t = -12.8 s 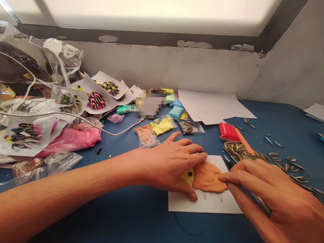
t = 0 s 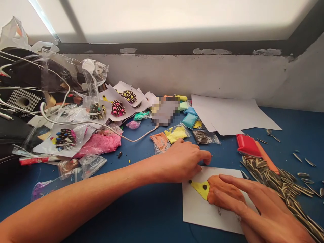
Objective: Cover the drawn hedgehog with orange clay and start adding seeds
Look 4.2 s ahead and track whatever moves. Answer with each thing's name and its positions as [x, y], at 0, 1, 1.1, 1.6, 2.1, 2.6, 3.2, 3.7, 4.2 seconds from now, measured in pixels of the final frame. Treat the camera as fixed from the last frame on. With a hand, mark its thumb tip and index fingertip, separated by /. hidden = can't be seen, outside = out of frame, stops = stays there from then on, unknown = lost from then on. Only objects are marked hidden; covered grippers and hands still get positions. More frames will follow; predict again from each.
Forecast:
white card with clay hedgehog: [215, 198] [226, 201] [225, 201] [222, 199] [222, 198] [219, 199] [218, 199] stops
left hand: [198, 166]/[204, 167] [230, 236]/[232, 171] [228, 240]/[232, 175] [217, 226]/[228, 166] [217, 231]/[223, 169] [216, 230]/[222, 167] [213, 224]/[220, 165] [211, 222]/[219, 166] [211, 221]/[219, 166]
right hand: [237, 206]/[213, 191] [263, 200]/[234, 179] [258, 201]/[231, 179] [250, 196]/[225, 178] [250, 195]/[225, 179] [243, 194]/[217, 176] [238, 197]/[215, 178] [233, 214]/[208, 195] [232, 215]/[207, 204]

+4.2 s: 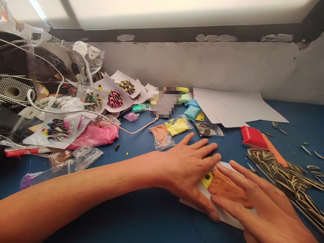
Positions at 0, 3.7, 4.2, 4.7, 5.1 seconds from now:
white card with clay hedgehog: [222, 191] [227, 196] [228, 196] [228, 196] [226, 195]
left hand: [217, 216]/[224, 159] [223, 226]/[231, 160] unknown

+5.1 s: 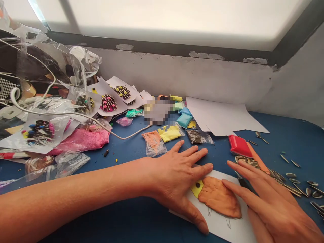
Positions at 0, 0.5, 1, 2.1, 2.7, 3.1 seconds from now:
right hand: [250, 198]/[225, 181] [243, 197]/[220, 181] [237, 194]/[213, 174] [227, 207]/[208, 185] [226, 196]/[207, 179] [236, 193]/[210, 177]

